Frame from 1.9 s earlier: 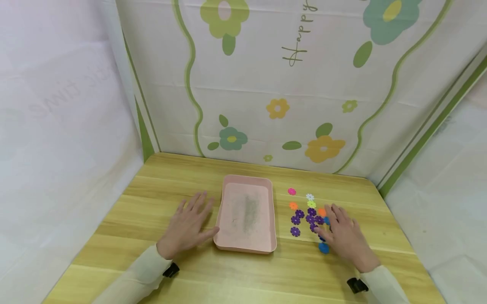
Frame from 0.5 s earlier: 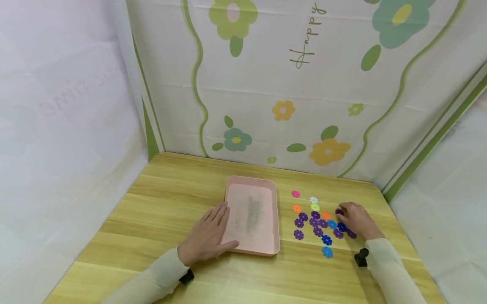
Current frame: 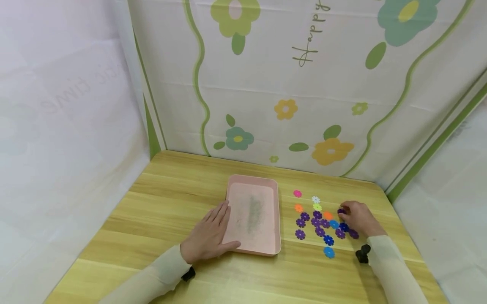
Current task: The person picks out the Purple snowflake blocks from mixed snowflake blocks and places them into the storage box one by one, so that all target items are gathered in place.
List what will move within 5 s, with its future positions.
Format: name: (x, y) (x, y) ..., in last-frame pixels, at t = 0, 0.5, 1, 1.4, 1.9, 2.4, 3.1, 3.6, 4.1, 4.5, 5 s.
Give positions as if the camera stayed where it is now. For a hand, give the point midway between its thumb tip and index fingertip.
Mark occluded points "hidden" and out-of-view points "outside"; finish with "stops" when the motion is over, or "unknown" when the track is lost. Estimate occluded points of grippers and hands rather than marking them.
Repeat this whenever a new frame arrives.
purple snowflake block: (342, 212) (341, 213) (320, 202) (290, 195) (249, 191) (238, 188) stops
right hand: (342, 214) (342, 214) (325, 203) (294, 195) (254, 192) (242, 189) (248, 189) (278, 193) (305, 210) (307, 219) (305, 220)

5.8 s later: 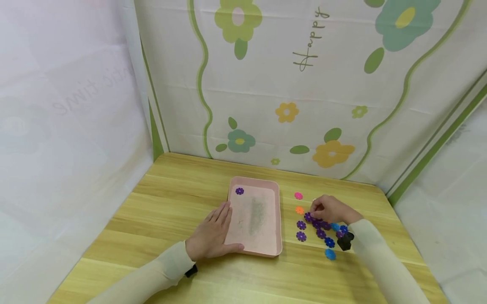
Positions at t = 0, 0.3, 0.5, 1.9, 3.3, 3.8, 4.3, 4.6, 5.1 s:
purple snowflake block: (308, 217) (305, 212) (295, 207) (238, 200) stops
right hand: (313, 217) (311, 214) (302, 209) (241, 201) (277, 203) (301, 219) (302, 227) stops

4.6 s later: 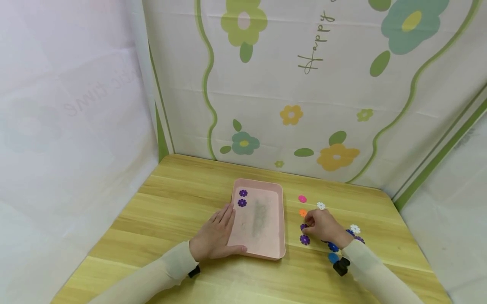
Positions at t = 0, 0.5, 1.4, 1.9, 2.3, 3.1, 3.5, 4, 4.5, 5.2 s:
purple snowflake block: (304, 228) (306, 227) (285, 214) (256, 214) (245, 213) (240, 215) stops
right hand: (304, 231) (305, 230) (290, 214) (260, 213) (247, 213) (244, 213) (259, 212) (292, 223) (303, 239) (303, 241)

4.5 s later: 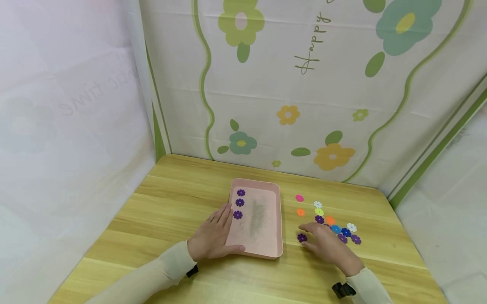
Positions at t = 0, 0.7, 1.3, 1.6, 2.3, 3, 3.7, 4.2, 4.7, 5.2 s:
purple snowflake block: (302, 238) (301, 237) (304, 239) (303, 236) (277, 224) (243, 223) (236, 227) stops
right hand: (301, 238) (301, 240) (303, 242) (304, 237) (280, 224) (245, 222) (238, 226) (246, 220) (285, 215) (319, 228)

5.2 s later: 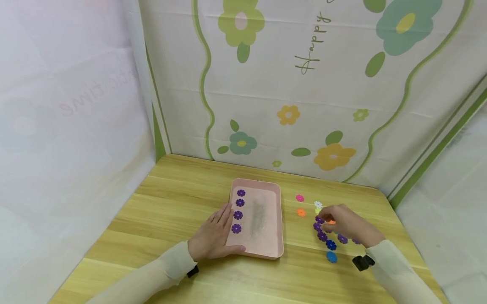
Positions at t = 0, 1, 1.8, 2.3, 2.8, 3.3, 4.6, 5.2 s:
purple snowflake block: (320, 220) (319, 219) (317, 218) (312, 218) (285, 222) (254, 228) (234, 242) (234, 242)
right hand: (320, 228) (320, 221) (319, 221) (315, 218) (289, 221) (257, 229) (242, 238) (297, 231)

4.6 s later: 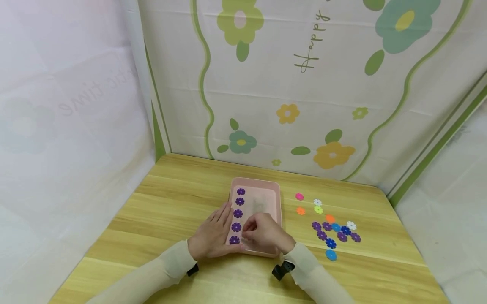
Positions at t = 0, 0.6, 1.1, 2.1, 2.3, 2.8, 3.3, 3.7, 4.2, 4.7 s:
purple snowflake block: (355, 237) (355, 237) (355, 237) (355, 236) (355, 237) (345, 228) (308, 208) (278, 198) (267, 193) (266, 194)
right hand: (242, 237) (296, 229) (348, 238) (355, 241) (357, 242) (351, 229) (313, 208) (282, 197) (267, 192) (266, 193)

